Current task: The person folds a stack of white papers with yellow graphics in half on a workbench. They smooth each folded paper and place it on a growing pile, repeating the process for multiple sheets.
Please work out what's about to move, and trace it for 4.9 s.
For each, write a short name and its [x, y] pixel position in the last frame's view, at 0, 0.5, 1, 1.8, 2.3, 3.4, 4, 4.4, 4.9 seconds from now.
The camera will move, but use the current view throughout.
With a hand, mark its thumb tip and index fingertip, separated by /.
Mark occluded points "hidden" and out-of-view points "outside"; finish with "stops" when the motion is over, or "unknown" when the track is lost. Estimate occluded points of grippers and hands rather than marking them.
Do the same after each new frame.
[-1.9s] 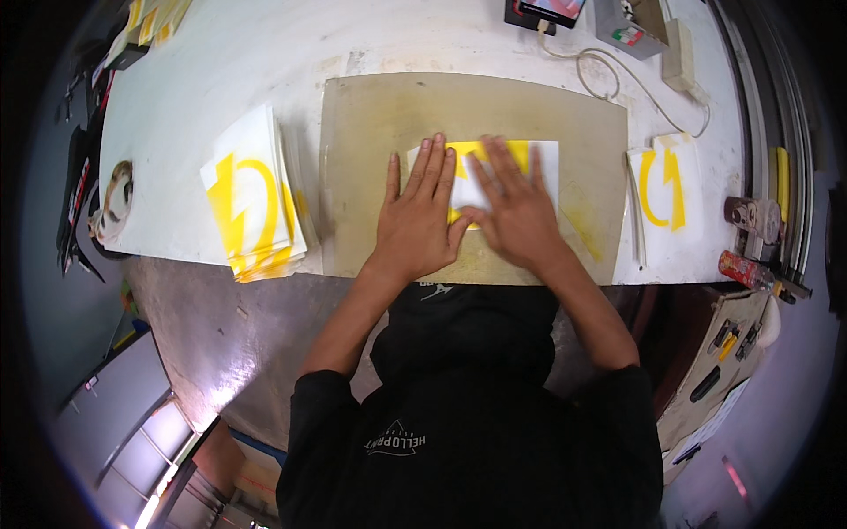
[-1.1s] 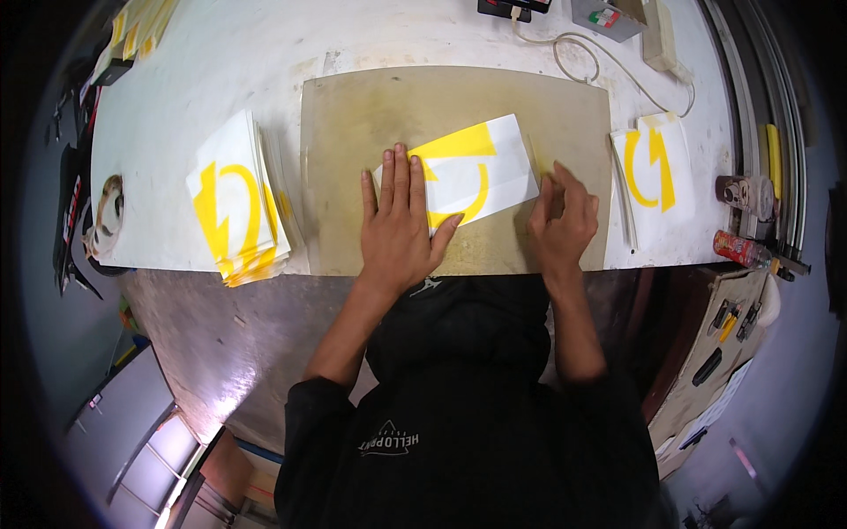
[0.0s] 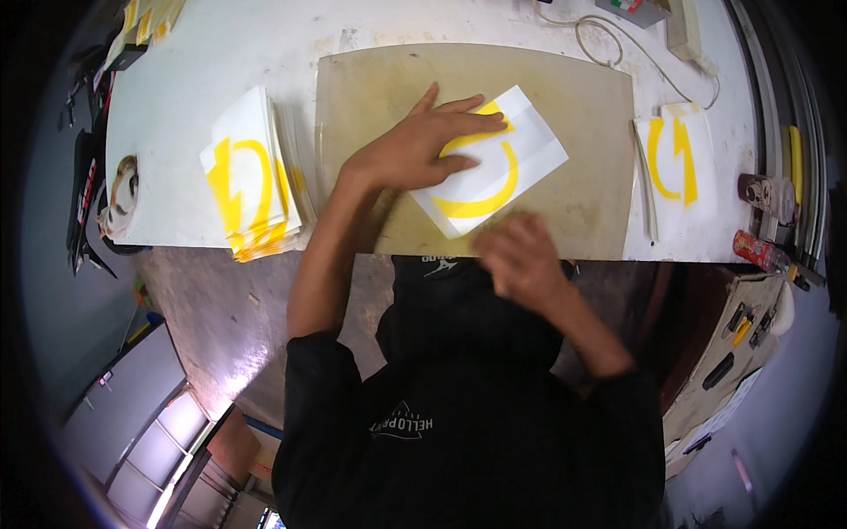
white paper bag with yellow lightning logo: [484, 161] [475, 155] [475, 152] [232, 167] stops
white paper bag with yellow lightning logo: [676, 167] [676, 167] [676, 167] [679, 159] [520, 171] [499, 221] [495, 215] [471, 186] [474, 174]
small translucent yellowish plastic scraper: [511, 174] [486, 217] [573, 195] [601, 212] stops
left hand: [477, 165]/[496, 132] [471, 190]/[465, 139] [462, 223]/[471, 165] [247, 235]/[250, 221] [425, 170]/[448, 157] [432, 215]/[442, 195] [413, 185]/[398, 161] [392, 179]/[420, 178] [398, 132]/[424, 142]
right hand: [497, 250]/[484, 238] [511, 228]/[499, 208] [575, 216]/[589, 192] [654, 199]/[659, 195] [535, 243]/[536, 226] [538, 223]/[525, 205] [536, 197]/[522, 194] [506, 156]/[492, 169] [550, 243]/[571, 192]

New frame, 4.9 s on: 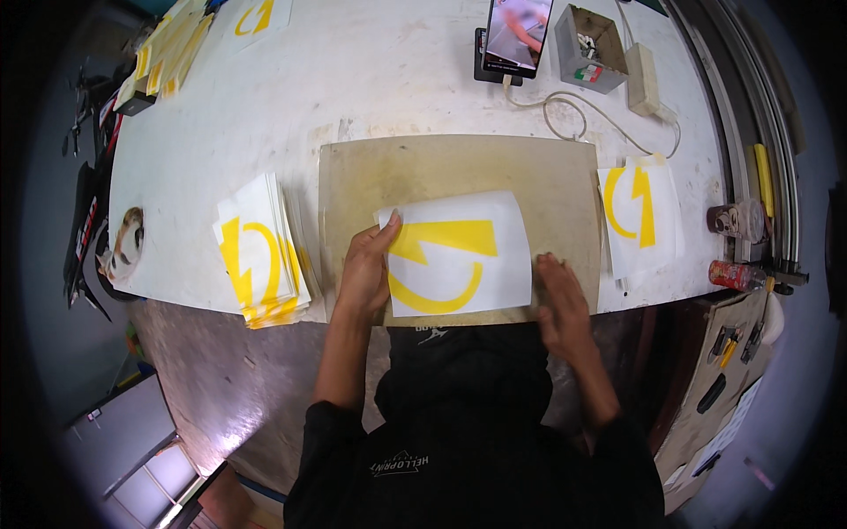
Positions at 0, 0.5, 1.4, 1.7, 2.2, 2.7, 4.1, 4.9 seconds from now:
white paper bag with yellow lightning logo: [457, 254] [449, 221] [448, 216] [450, 214] [444, 212] [444, 219] [476, 226] [479, 228]
left hand: [391, 215]/[414, 224] [386, 230]/[409, 209] [421, 276]/[424, 261] [410, 246]/[409, 235] [437, 269]/[441, 249] [434, 286]/[440, 262] [439, 301]/[432, 272] [433, 290]/[434, 185]
right hand: [529, 306]/[545, 258] [490, 261]/[535, 191] [512, 169]/[478, 169] [499, 247]/[500, 227] [496, 252]/[504, 232] [473, 283]/[470, 265] [440, 240]/[439, 196] [432, 247]/[434, 199]

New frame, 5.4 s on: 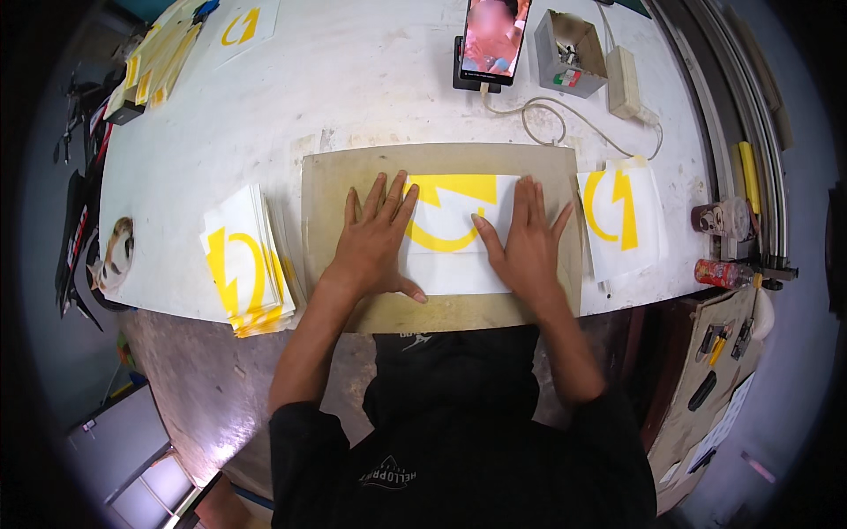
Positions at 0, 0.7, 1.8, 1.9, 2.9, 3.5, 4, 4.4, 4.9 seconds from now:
white paper bag with yellow lightning logo: [461, 234] [460, 252] [457, 248] [457, 248] [458, 244] [456, 246] [454, 244] [464, 239] [462, 245]
left hand: [416, 300]/[409, 189] [423, 281]/[439, 258] [435, 305]/[433, 274] [434, 306]/[433, 275] [437, 282]/[441, 263] [401, 282]/[403, 264] [423, 293]/[440, 269] [443, 270]/[443, 247] [441, 272]/[438, 247]
right hand: [463, 235]/[507, 186] [497, 279]/[484, 258] [472, 310]/[476, 275] [472, 311]/[476, 276] [470, 283]/[467, 268] [499, 284]/[497, 267] [461, 240]/[459, 208] [451, 211]/[452, 201] [447, 216]/[456, 208]

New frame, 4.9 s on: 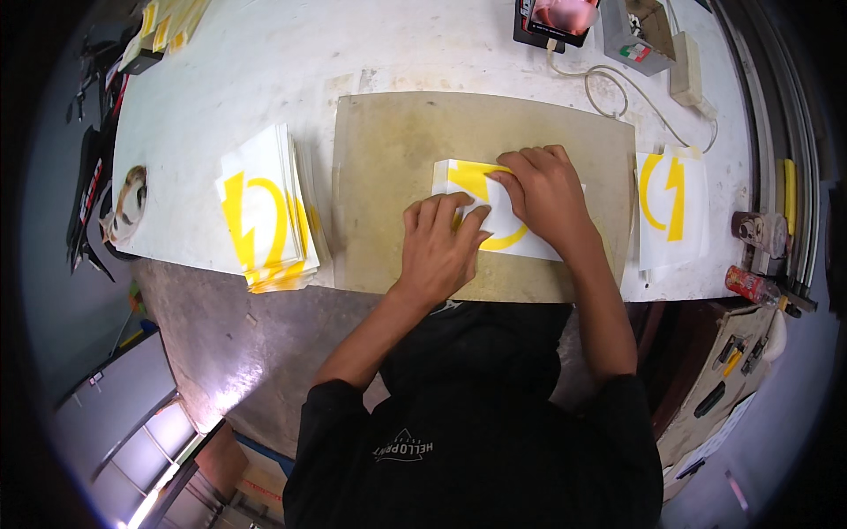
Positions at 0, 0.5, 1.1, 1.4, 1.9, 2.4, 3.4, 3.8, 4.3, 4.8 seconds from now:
white paper bag with yellow lightning logo: [508, 210] [500, 212] [494, 204] [495, 205] [492, 207] [499, 214] [484, 197] [487, 194] [306, 138] [258, 198]
white paper bag with yellow lightning logo: [670, 205] [670, 205] [670, 205] [670, 205] [670, 205] [670, 205] [670, 205] [670, 205] [666, 207] [617, 195]
small translucent yellowish plastic scraper: hidden hidden [590, 252] [520, 232] hidden hidden [483, 251] [566, 241] [583, 249] hidden
left hand: [482, 236]/[482, 209] [483, 232]/[466, 167] [480, 244]/[441, 189] [484, 244]/[441, 186] [484, 247]/[441, 186] [496, 146]/[518, 159] [468, 241]/[474, 199] [470, 260]/[477, 209] [273, 223]/[267, 218] [309, 273]/[307, 250]
right hand: [495, 176]/[505, 169] [511, 219]/[535, 173] [591, 268]/[603, 262] [529, 256]/[537, 253] [532, 191]/[535, 188] [488, 212]/[484, 199] [505, 261]/[499, 243] [579, 252]/[589, 237] [635, 241]/[650, 228] [606, 267]/[609, 257]

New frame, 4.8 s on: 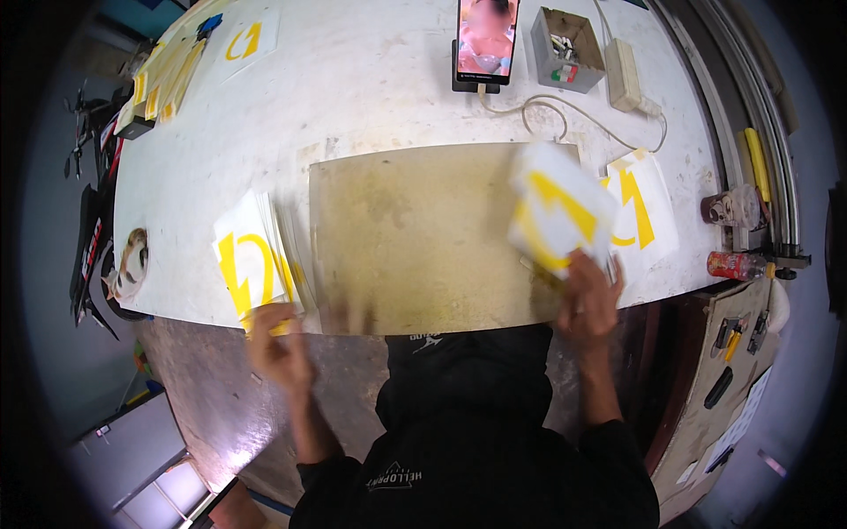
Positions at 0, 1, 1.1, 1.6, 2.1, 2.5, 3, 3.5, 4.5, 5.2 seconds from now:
white paper bag with yellow lightning logo: [562, 212] [465, 288] [469, 289] [467, 287] [472, 291] [461, 290] [464, 296] [465, 281] [440, 261] [443, 252]
left hand: [294, 318]/[292, 300] [396, 284]/[399, 275] [401, 282]/[405, 274] [422, 303]/[423, 280] [414, 291]/[415, 273] [428, 300]/[427, 273] [426, 318]/[428, 278] [422, 296]/[424, 272] [401, 265]/[409, 253] [381, 223]/[406, 230]
right hand: [569, 282]/[569, 272] [524, 290]/[532, 293] [529, 301]/[536, 301] [530, 287]/[540, 283] [538, 293]/[548, 292] [516, 294]/[515, 284] [519, 311]/[513, 291] [518, 293]/[511, 279] [497, 241]/[493, 258] [504, 213]/[487, 219]

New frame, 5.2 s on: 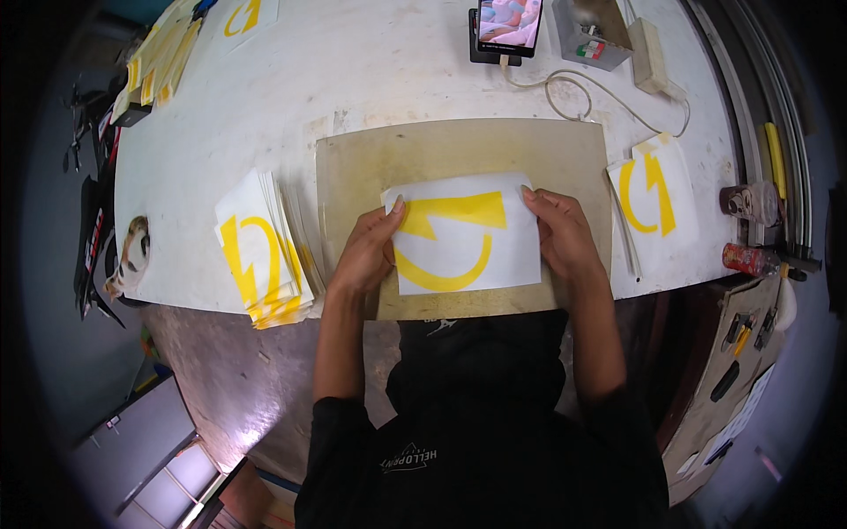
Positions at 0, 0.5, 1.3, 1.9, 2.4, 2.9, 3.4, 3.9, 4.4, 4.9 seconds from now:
white paper bag with yellow lightning logo: [464, 234] [461, 203] [456, 189] [457, 194] [460, 196] [487, 203] [488, 201] [488, 202] [484, 203] [482, 208]
left hand: [396, 201]/[423, 208] [373, 179]/[407, 169] [451, 251]/[457, 226] [463, 279]/[453, 234] [440, 290]/[421, 242] [465, 267]/[452, 251] [471, 265]/[460, 230] [487, 312]/[458, 261] [466, 289]/[456, 260] [450, 272]/[434, 207]
right hand: [528, 194]/[509, 199] [509, 244]/[511, 231] [495, 255]/[497, 233] [490, 264]/[488, 242] [536, 266]/[544, 234] [568, 159]/[555, 128] [454, 231]/[442, 195] [444, 241]/[432, 194] [442, 224]/[428, 182] [439, 219]/[428, 185]

